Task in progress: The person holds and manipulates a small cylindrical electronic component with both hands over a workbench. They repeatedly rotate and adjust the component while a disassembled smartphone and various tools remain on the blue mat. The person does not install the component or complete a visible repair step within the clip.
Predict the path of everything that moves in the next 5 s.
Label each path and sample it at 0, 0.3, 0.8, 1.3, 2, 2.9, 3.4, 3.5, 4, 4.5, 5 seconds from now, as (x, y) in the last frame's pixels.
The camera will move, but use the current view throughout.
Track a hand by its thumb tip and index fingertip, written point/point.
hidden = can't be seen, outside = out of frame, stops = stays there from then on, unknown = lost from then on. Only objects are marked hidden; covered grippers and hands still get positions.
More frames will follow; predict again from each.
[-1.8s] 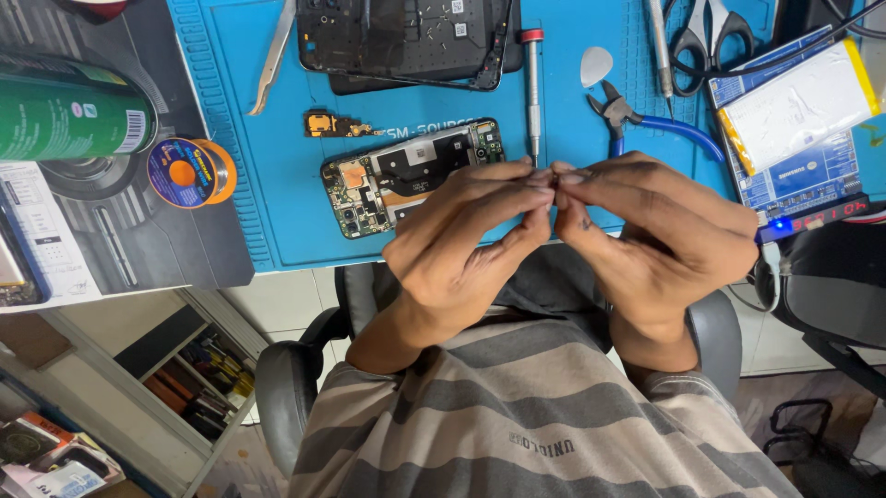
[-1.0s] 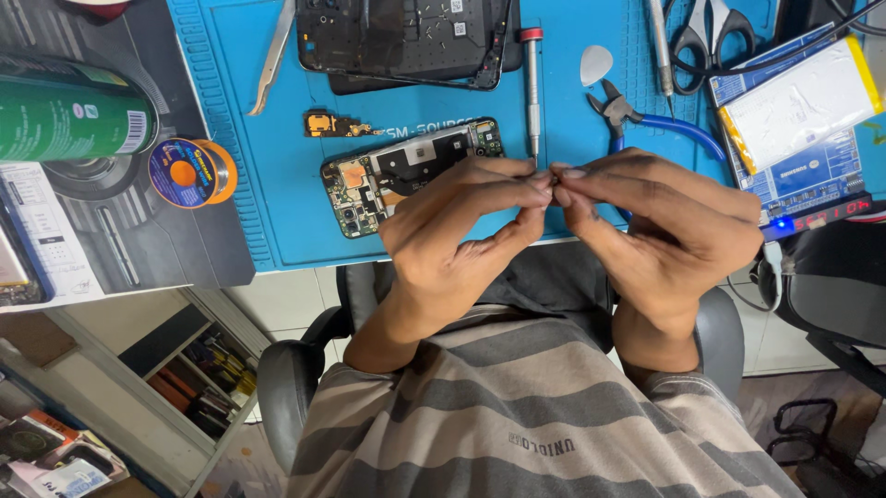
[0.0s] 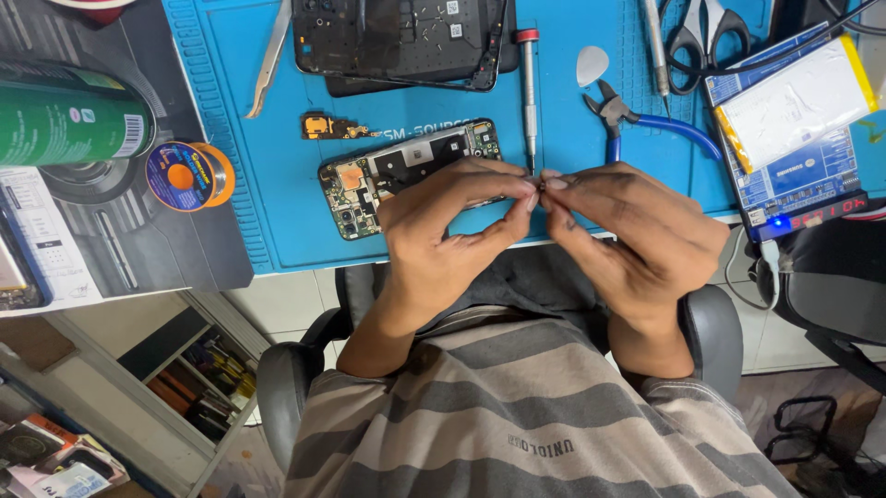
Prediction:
small cylindrical metal component: (540, 185) (540, 181) (552, 182) (528, 196) (538, 220) (539, 229) (533, 236) (533, 243) (539, 251) stops
thin gray teardrop pry pick: (591, 65) (591, 65) (591, 65) hidden hidden (555, 266) (548, 279) (549, 284) (560, 278) stops
left hand: (529, 197)/(518, 179) (537, 187)/(523, 165) (545, 193)/(545, 177) (514, 198)/(515, 187) (519, 216)/(521, 208) (535, 250)/(528, 229) (539, 231)/(526, 234) (547, 238)/(529, 239) (551, 243)/(530, 243) (556, 246)/(531, 246) (553, 254)/(526, 249)
right hand: (541, 201)/(568, 181) (530, 194)/(561, 173) (559, 185)/(569, 155) (577, 79)/(596, 42) (568, 232)/(587, 224) (548, 252)/(571, 253) (534, 265)/(565, 267) (534, 268)/(566, 272) (556, 273)/(585, 272) (552, 276)/(584, 283) (545, 278)/(582, 284)

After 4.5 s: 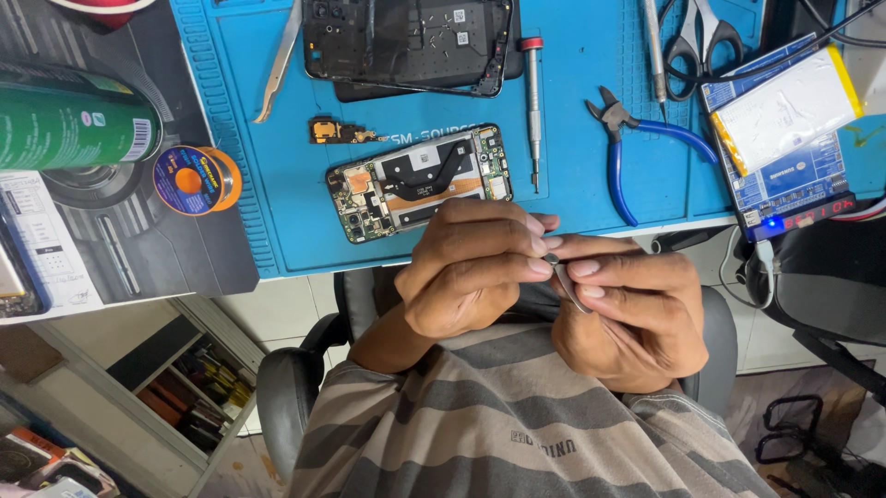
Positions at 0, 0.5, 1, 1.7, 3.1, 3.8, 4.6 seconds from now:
left hand: (566, 251)/(544, 252) (564, 260)/(539, 255) (568, 256)/(540, 249) (553, 236)/(536, 254) (541, 218)/(521, 237) (531, 225)/(529, 245) (561, 251)/(527, 255)
right hand: (562, 280)/(593, 287) (554, 283)/(592, 288) (548, 279)/(580, 283) (560, 278)/(597, 278) (547, 255)/(584, 266) (533, 269)/(580, 283) (534, 274)/(570, 288)

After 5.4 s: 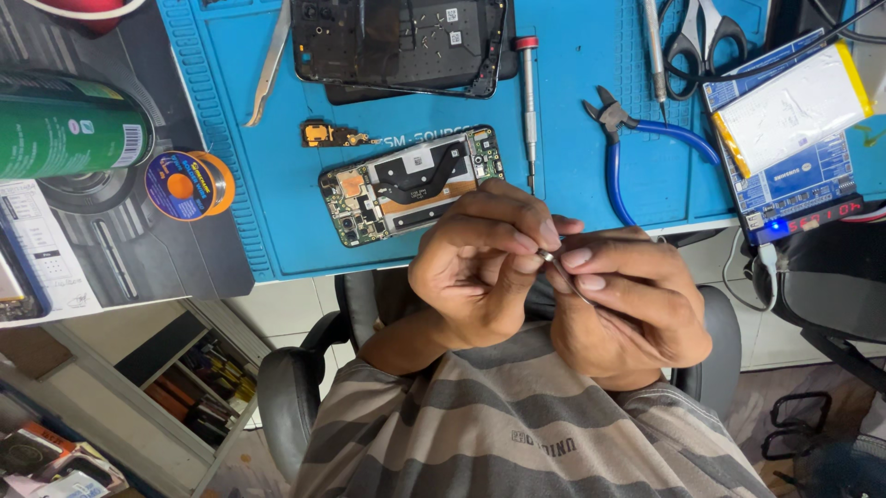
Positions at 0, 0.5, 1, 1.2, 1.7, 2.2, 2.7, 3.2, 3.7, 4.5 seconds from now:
small cylindrical metal component: (547, 256) (545, 258) (554, 261) (552, 261) (556, 281) (552, 267) (563, 282) (569, 291) (575, 294) (575, 288)
thin gray teardrop pry pick: (570, 281) (567, 284) (569, 288) (565, 288) (561, 311) (635, 265) hidden hidden hidden hidden
left hand: (540, 252)/(528, 241) (539, 254)/(529, 240) (558, 242)/(552, 247) (550, 232)/(547, 251) (554, 288)/(550, 273) (550, 243)/(531, 238) (559, 269)/(539, 244) (576, 307)/(548, 270) (576, 315)/(552, 280) (577, 304)/(558, 270)
right hand: (546, 267)/(592, 281) (543, 268)/(586, 280) (542, 266)/(584, 280) (541, 273)/(584, 276) (533, 283)/(569, 300) (598, 267)/(643, 258) (561, 280)/(593, 252) (563, 286)/(591, 262) (572, 293)/(593, 264) (575, 287)/(593, 260)

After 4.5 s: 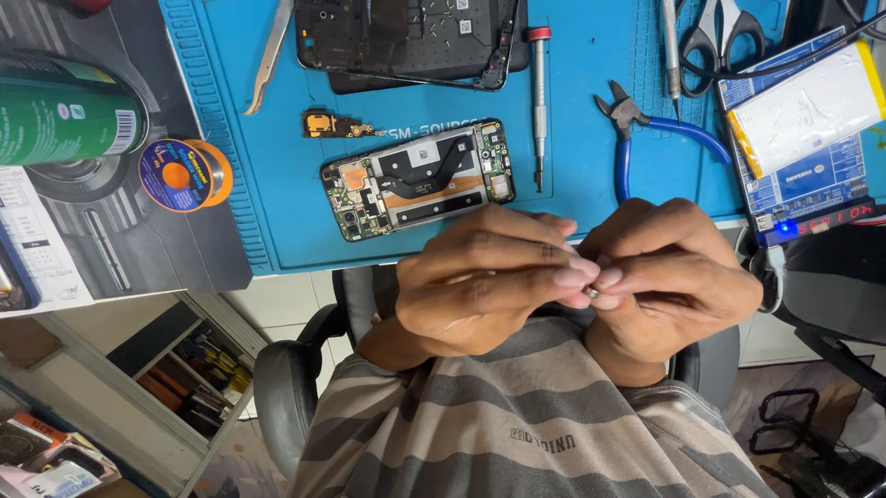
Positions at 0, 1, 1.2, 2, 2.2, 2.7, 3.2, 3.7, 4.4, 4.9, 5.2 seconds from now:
small cylindrical metal component: (591, 292) (590, 284) (592, 287) (586, 275) (582, 271) (591, 277) (594, 284) (598, 282) (604, 279) (604, 299) (603, 307)
left hand: (591, 308)/(577, 274) (581, 297)/(582, 273) (579, 300)/(579, 275) (578, 281)/(579, 264) (579, 274)/(573, 257) (592, 275)/(573, 259) (607, 302)/(579, 267) (593, 295)/(585, 270) (591, 315)/(579, 275) (591, 315)/(574, 290) (591, 319)/(580, 296)
right hand: (591, 291)/(608, 262) (587, 285)/(610, 261) (586, 287)/(614, 259) (590, 280)/(609, 248) (590, 278)/(610, 247) (598, 270)/(593, 251) (600, 278)/(598, 262) (603, 274)/(603, 258) (614, 272)/(613, 252) (615, 286)/(623, 271) (606, 310)/(629, 284)

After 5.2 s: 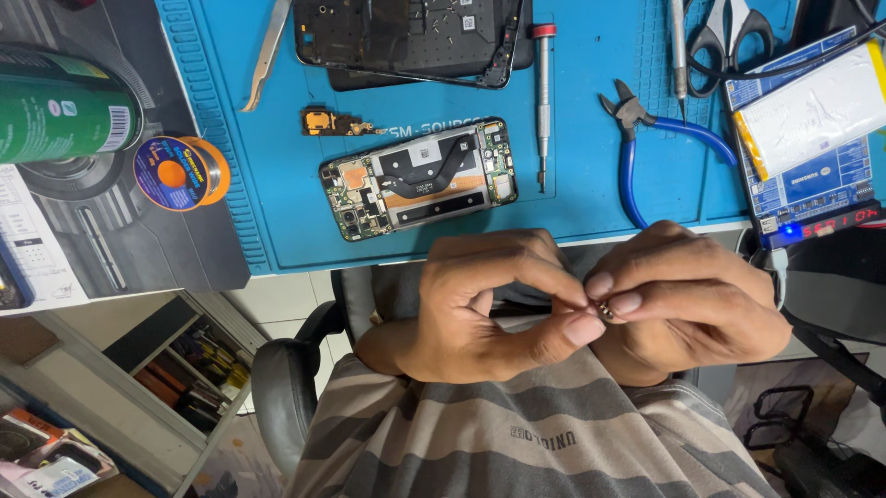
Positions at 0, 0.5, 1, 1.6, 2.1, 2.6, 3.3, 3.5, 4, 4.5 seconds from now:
small cylindrical metal component: (606, 313) (609, 310) (609, 318) (605, 316) (607, 318) (608, 320) (608, 323) (602, 327) (617, 334) (610, 342)
left hand: (594, 324)/(583, 302) (598, 330)/(591, 293) (599, 335)/(588, 302) (589, 334)/(588, 300) (585, 334)/(589, 302) (582, 336)/(592, 306) (605, 351)/(602, 313) (605, 341)/(598, 311) (612, 357)/(612, 321) (585, 347)/(599, 329)
right hand: (609, 316)/(632, 289) (608, 315)/(639, 290) (600, 312)/(630, 293) (594, 302)/(621, 289) (601, 306)/(625, 287) (600, 311)/(619, 294) (595, 312)/(620, 299) (592, 313)/(619, 294) (603, 313)/(628, 308) (608, 341)/(618, 320)

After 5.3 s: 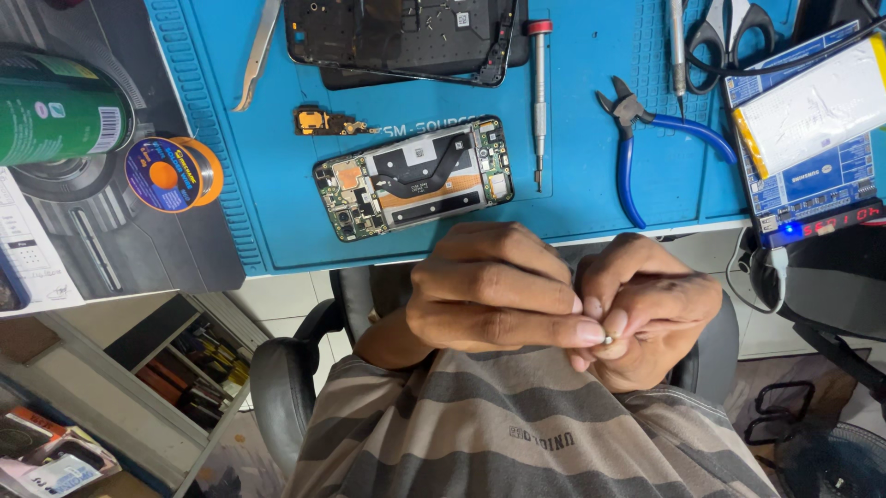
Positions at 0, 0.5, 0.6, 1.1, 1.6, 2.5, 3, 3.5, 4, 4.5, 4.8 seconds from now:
small cylindrical metal component: (606, 340) (607, 322) (602, 324) (603, 329) (603, 331) (600, 321) (603, 318) (603, 318) (601, 321) (597, 323) (595, 316)
left hand: (592, 354)/(593, 336) (586, 342)/(591, 305) (583, 343)/(586, 303) (598, 341)/(590, 309) (585, 348)/(593, 322) (599, 295)/(583, 299) (595, 295)/(588, 294) (592, 282)/(590, 292) (597, 290)/(585, 298) (603, 330)/(585, 297) (591, 331)/(586, 295)
right hand: (607, 346)/(611, 326) (603, 304)/(626, 298) (592, 313)/(618, 306) (602, 312)/(620, 297) (597, 322)/(611, 300) (602, 313)/(609, 295) (602, 313)/(612, 293) (593, 307)/(614, 290) (604, 308)/(613, 290) (588, 321)/(616, 297) (583, 308)/(611, 290)

